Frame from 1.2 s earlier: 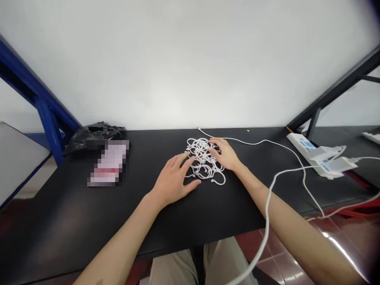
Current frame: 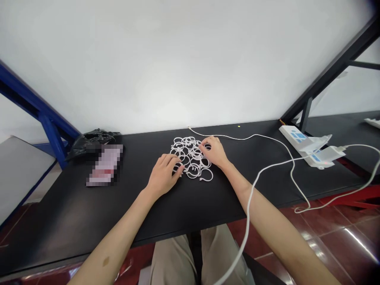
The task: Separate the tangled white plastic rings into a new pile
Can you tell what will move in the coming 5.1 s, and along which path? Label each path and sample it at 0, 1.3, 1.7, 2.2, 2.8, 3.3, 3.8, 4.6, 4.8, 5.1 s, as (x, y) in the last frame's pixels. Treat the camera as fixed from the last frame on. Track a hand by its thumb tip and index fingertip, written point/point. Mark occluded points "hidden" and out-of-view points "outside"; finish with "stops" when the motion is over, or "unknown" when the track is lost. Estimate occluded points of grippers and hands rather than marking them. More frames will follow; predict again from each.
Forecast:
white plastic ring: hidden (168, 152) (170, 156) (170, 156) (148, 145) (141, 142) stops
left hand: (181, 165)/(182, 163) (169, 151)/(167, 154) (172, 154)/(170, 157) (174, 157)/(173, 159) (148, 143)/(147, 144) (143, 147)/(140, 147) (170, 157)/(173, 152) (175, 159)/(176, 157) (181, 163)/(180, 157) (185, 164)/(180, 163)
right hand: (200, 145)/(201, 147) (187, 149)/(185, 151) (169, 171)/(172, 153) (172, 168)/(173, 159) (185, 152)/(185, 149) (180, 158)/(179, 160) (184, 153)/(178, 149) (192, 145)/(184, 143) (191, 146)/(185, 144) (187, 148)/(181, 147)

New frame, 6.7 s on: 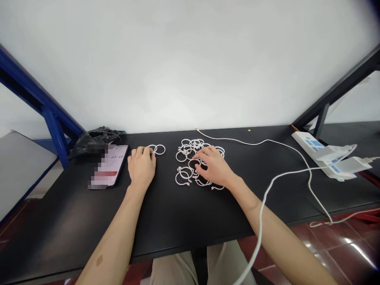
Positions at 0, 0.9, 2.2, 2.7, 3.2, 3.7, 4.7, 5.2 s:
white plastic ring: (152, 149) (142, 146) stops
white plastic ring: hidden (191, 159) hidden (156, 153) stops
white plastic ring: hidden hidden hidden (185, 162) (190, 165) (149, 143) (135, 149) (135, 149)
white plastic ring: hidden hidden (184, 174) (184, 174) (184, 174) (184, 174) (183, 160) (184, 162)
left hand: (152, 153)/(153, 153) (186, 164)/(185, 164) (171, 156)/(174, 151) (179, 161)/(181, 160) (181, 163)/(186, 165) (144, 145)/(147, 145) (181, 158)/(181, 158) (189, 169)/(189, 156)
right hand: (196, 164)/(192, 160) (190, 164)/(190, 165) (186, 176)/(188, 175) (191, 165)/(189, 168) (185, 173)/(187, 165) (181, 183)/(184, 162) (186, 165)/(187, 159) (191, 158)/(191, 161)

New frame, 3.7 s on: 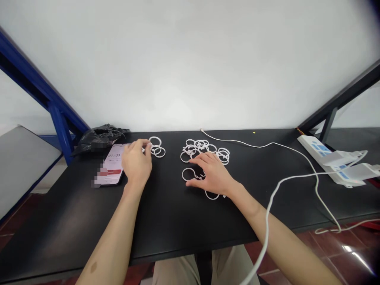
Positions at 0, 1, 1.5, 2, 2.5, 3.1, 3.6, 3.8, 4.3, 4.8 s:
white plastic ring: (154, 142) (139, 148) stops
white plastic ring: (188, 174) (189, 161) (190, 163) (165, 159) (139, 156) stops
white plastic ring: hidden hidden hidden hidden (189, 159) (190, 159) (162, 143) (149, 145) (153, 149) (153, 149)
left hand: (149, 144)/(151, 144) (186, 159)/(186, 158) (194, 170)/(194, 156) (152, 151)/(142, 140) (187, 164)/(189, 166) (192, 166)/(192, 166) (165, 149)/(167, 148) (153, 150)/(155, 147) (189, 165)/(189, 147) (191, 168)/(194, 155)
right hand: (186, 184)/(188, 163) (191, 166)/(192, 159) (196, 159)/(196, 162) (192, 165)/(188, 158) (194, 162)/(190, 161) (197, 157)/(194, 158) (193, 163)/(191, 156) (196, 162)/(195, 163) (194, 161)/(192, 163) (193, 161)/(191, 162)

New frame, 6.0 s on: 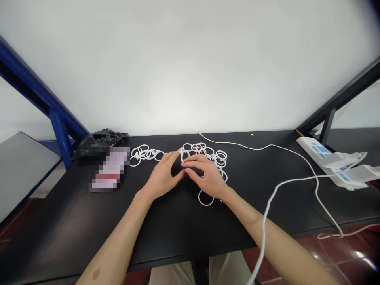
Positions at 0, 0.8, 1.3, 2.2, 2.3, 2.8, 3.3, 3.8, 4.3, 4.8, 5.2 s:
white plastic ring: (184, 158) (187, 169) (186, 171) (160, 167) (157, 167) (144, 165) stops
white plastic ring: hidden hidden hidden hidden hidden (196, 159) (188, 169) (185, 166) (172, 168) (159, 170) (150, 172)
white plastic ring: hidden hidden hidden hidden hidden hidden hidden hidden (187, 148) (187, 147) (184, 157)
left hand: (183, 169)/(185, 151) (192, 176)/(192, 163) (193, 176)/(191, 167) (160, 157)/(152, 148) (161, 157)/(155, 149) (186, 166)/(185, 153) (190, 175)/(191, 157) (187, 169)/(189, 158) (160, 158)/(152, 147) (165, 156)/(163, 145) (186, 168)/(183, 149)
right hand: (187, 169)/(181, 166) (191, 163)/(190, 167) (189, 164)/(189, 168) (197, 164)/(201, 158) (198, 165)/(201, 161) (195, 161)/(196, 163) (189, 164)/(189, 158) (190, 163)/(189, 158) (197, 157)/(196, 161) (193, 155)/(183, 150) (184, 161)/(187, 158)

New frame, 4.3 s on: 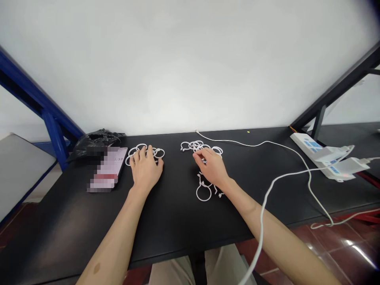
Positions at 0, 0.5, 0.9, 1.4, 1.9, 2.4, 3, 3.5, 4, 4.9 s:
white plastic ring: (170, 166) (158, 169) (149, 170) (149, 170) (149, 170) (149, 170) (149, 170) hidden hidden hidden
white plastic ring: (185, 146) (185, 145) (182, 154) (183, 163) (184, 169) (187, 174) (184, 174) hidden hidden hidden
white plastic ring: hidden hidden hidden hidden hidden hidden hidden hidden (189, 159) (187, 172)
left hand: (159, 157)/(150, 146) (164, 155)/(161, 144) (185, 166)/(181, 147) (188, 168)/(187, 156) (191, 173)/(185, 165) (192, 177)/(182, 174) (187, 175)/(181, 169) (155, 159)/(147, 150) (177, 167)/(174, 151) (191, 176)/(188, 163)
right hand: (196, 155)/(194, 158) (191, 153)/(181, 148) (182, 158)/(186, 155) (189, 163)/(188, 160) (191, 162)/(188, 165) (188, 164)/(187, 169) (187, 166)/(183, 163) (196, 164)/(199, 155) (196, 163)/(193, 162) (190, 164)/(187, 169)

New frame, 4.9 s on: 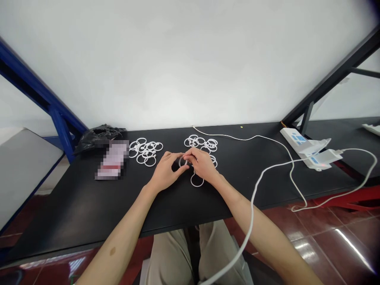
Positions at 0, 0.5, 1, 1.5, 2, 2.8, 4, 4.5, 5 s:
white plastic ring: hidden hidden hidden hidden (188, 148) (181, 160) hidden hidden hidden
white plastic ring: hidden hidden hidden hidden hidden hidden hidden (189, 149) (183, 156)
left hand: (187, 166)/(185, 155) (156, 148)/(150, 140) (155, 146)/(151, 141) (172, 153)/(174, 152) (175, 155)/(177, 153) (185, 164)/(182, 155) (161, 151)/(157, 144) (180, 158)/(177, 144) (184, 162)/(183, 153)
right hand: (186, 155)/(184, 159) (196, 147)/(195, 145) (195, 150)/(196, 143) (191, 151)/(191, 149) (192, 151)/(191, 151) (185, 154)/(183, 157) (194, 147)/(192, 143) (190, 151)/(185, 144) (183, 154)/(182, 152)

